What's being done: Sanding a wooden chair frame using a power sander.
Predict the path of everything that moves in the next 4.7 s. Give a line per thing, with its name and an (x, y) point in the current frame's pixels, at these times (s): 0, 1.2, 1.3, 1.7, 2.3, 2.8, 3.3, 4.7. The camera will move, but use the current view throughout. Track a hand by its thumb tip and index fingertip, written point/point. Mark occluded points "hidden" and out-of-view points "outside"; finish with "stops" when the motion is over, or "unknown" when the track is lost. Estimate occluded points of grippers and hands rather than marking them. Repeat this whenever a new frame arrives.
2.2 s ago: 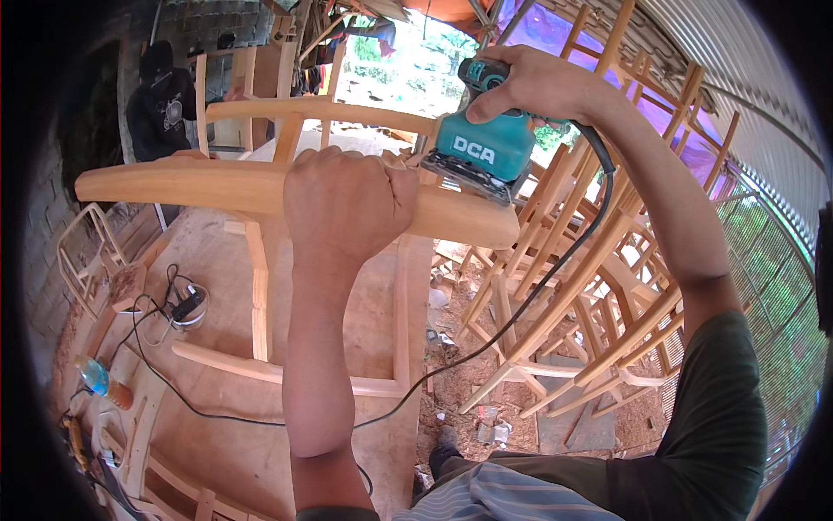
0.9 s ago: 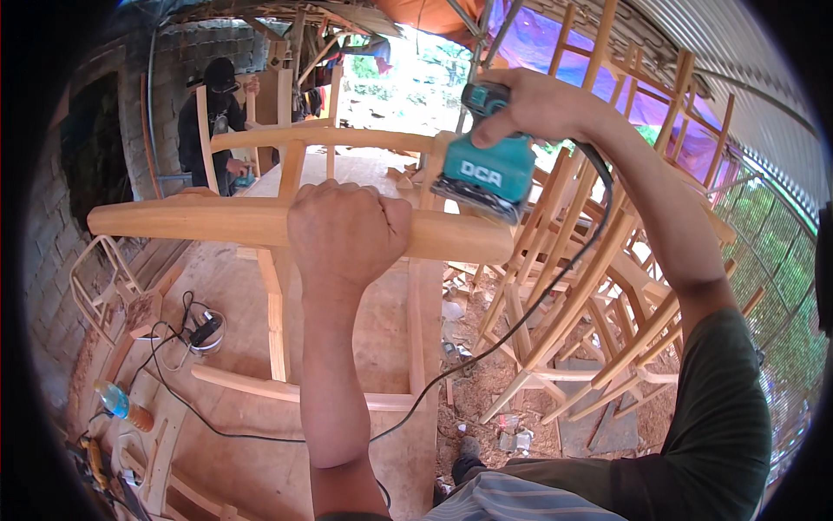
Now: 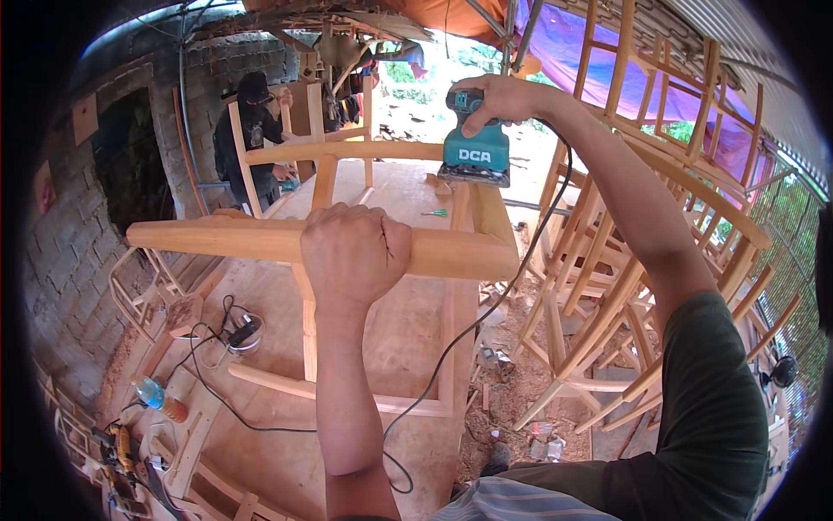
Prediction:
teal DCA power sander: (475, 142) (454, 124) (454, 124) (449, 142) (459, 164) (474, 170) (494, 170) (492, 163)
left hand: (386, 220)/(374, 236) (386, 246)/(373, 255) (387, 246)/(375, 255) (386, 234)/(374, 248) (384, 218)/(378, 232) (390, 210)/(378, 226) (397, 206)/(382, 228) (356, 205)/(342, 222)
right hand: (469, 138)/(451, 105) (446, 120)/(432, 106) (446, 122)/(432, 106) (433, 143)/(413, 121) (437, 166)/(412, 125) (449, 171)/(431, 117) (470, 160)/(466, 97) (479, 168)/(479, 95)

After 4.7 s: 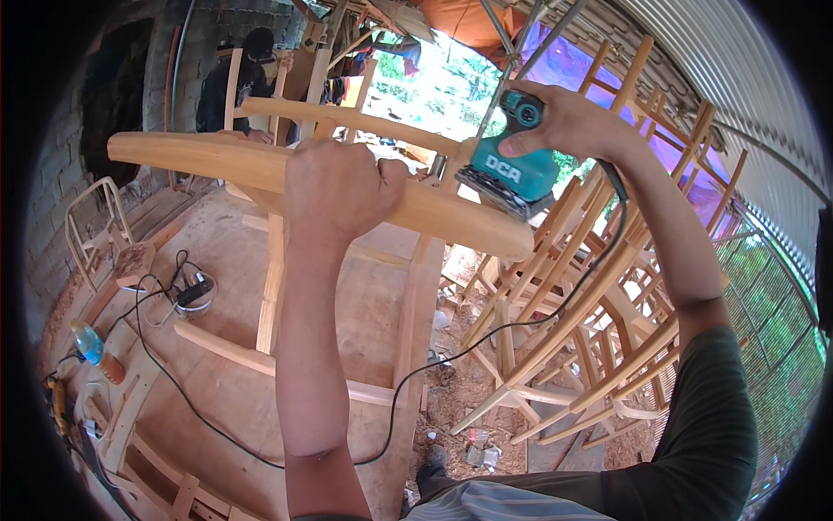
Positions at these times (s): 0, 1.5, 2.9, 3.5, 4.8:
teal DCA power sander: (512, 155) (492, 149) (505, 157) (525, 177) (483, 136)
left hand: (379, 158)/(354, 175) (368, 163)/(348, 179) (364, 160)/(342, 174) (352, 169)/(333, 179) (488, 251)/(494, 211)
right hand: (505, 155)/(512, 93) (490, 152)/(500, 89) (500, 158)/(495, 97) (523, 182)/(519, 113) (478, 127)/(479, 93)

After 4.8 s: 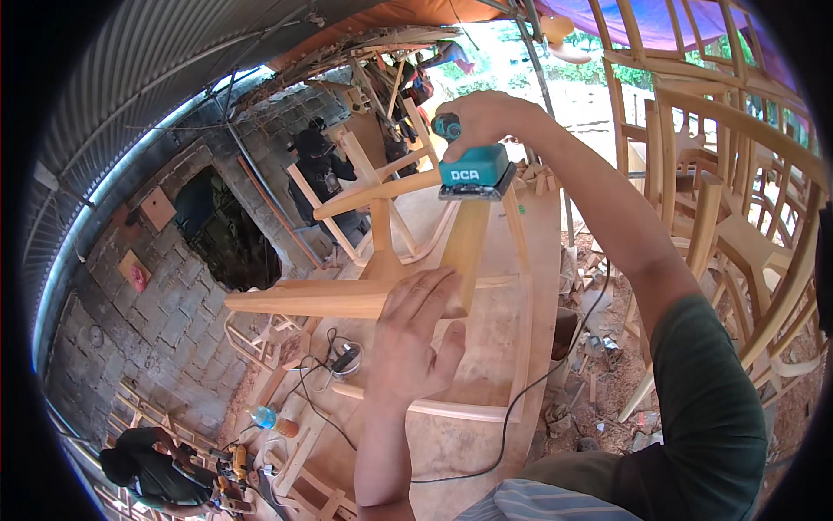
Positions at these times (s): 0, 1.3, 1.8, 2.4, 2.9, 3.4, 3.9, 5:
teal DCA power sander: (471, 162) (443, 222) (462, 203) (473, 197) (456, 198) (488, 147) (466, 171) (449, 174)
left hand: (452, 322)/(450, 279) (333, 278)/(335, 287) (338, 268)/(337, 279) (341, 263)/(344, 277) (341, 266)/(346, 278) (345, 266)/(347, 273) (340, 272)/(338, 282) (324, 288)/(327, 296)
right hand: (452, 163)/(444, 120) (412, 229)/(408, 177) (429, 206)/(420, 137) (439, 201)/(446, 141) (425, 207)/(423, 135) (462, 148)/(457, 108) (443, 171)/(433, 128) (446, 169)/(407, 151)

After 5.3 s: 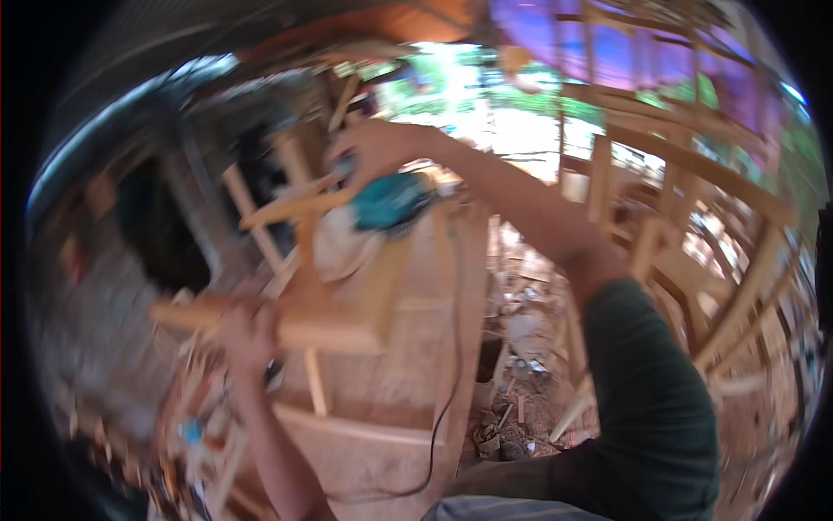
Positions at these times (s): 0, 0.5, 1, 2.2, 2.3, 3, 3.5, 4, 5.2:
teal DCA power sander: (383, 194) (392, 199) (360, 239) (379, 220) (390, 205) (385, 194) (376, 201) (378, 228) (382, 234)
left hand: (274, 307)/(271, 308) (280, 299)/(285, 303) (282, 307)/(284, 308) (283, 304)/(290, 304) (298, 312)/(304, 306) (344, 360)/(333, 330) (315, 355)/(315, 336) (285, 300)/(288, 308) (304, 290)/(304, 302)
right hand: (359, 190)/(335, 162) (362, 195)/(349, 172) (323, 235)/(307, 222) (352, 218)/(332, 172) (366, 202)/(344, 158) (368, 182)/(343, 159) (355, 182)/(338, 160) (356, 217)/(326, 186) (368, 235)/(356, 189)

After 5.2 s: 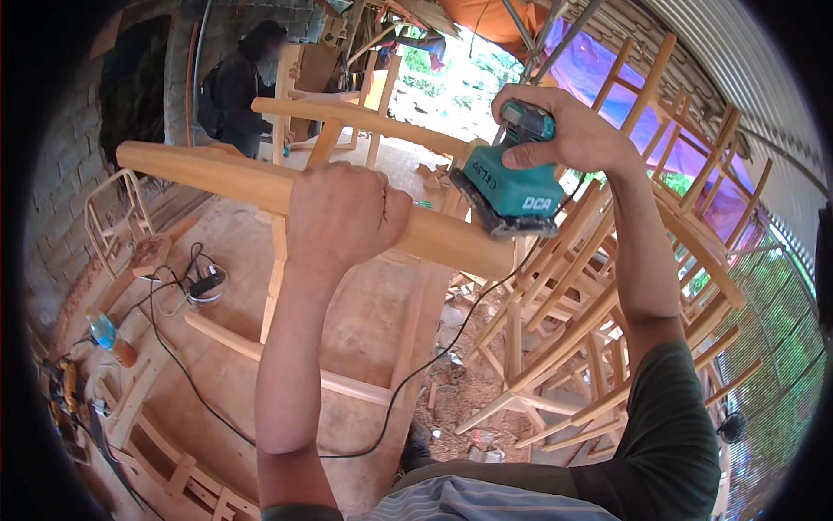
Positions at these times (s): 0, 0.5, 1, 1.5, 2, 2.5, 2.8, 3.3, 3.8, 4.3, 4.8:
teal DCA power sander: (513, 173) (507, 178) (503, 191) (503, 182) (495, 176) (488, 179) (478, 176) (477, 177) (468, 187) (484, 179) (511, 188)
left hand: (382, 189)/(363, 205) (362, 190)/(345, 201) (360, 190)/(351, 198) (356, 188)/(347, 194) (351, 188)/(343, 195) (347, 192)/(338, 197) (345, 192)/(337, 197) (347, 194)/(341, 197) (345, 195)/(340, 199) (347, 191)/(340, 196) (345, 184)/(331, 167)
right hand: (504, 168)/(504, 126) (489, 146)/(519, 116) (496, 152)/(515, 122) (495, 139)/(511, 121) (479, 135)/(488, 129) (475, 128)/(483, 126) (458, 128)/(472, 124) (456, 126)/(467, 124) (453, 128)/(464, 127) (475, 145)/(475, 104) (507, 183)/(475, 126)

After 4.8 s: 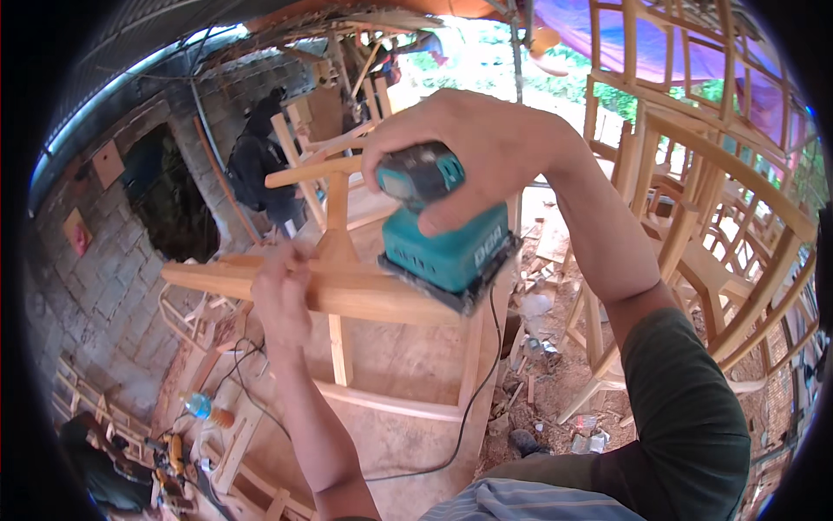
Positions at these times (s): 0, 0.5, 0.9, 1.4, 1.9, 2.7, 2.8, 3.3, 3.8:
teal DCA power sander: (442, 224) (434, 237) (394, 272) (368, 239) (392, 236) (387, 232) (411, 225) (356, 238) (395, 220)
left hand: (313, 268)/(307, 251) (460, 249)/(362, 157) (404, 283)/(324, 222) (388, 249)/(328, 202) (405, 234)/(357, 192) (407, 223)/(367, 187) (427, 218)/(388, 179) (385, 222)/(350, 184) (422, 202)/(384, 177)
right hand: (430, 224)/(381, 177) (391, 240)/(363, 154) (397, 238)/(327, 186) (424, 176)/(446, 180) (428, 174)/(441, 176) (428, 173)/(440, 173) (431, 172)/(444, 172) stops

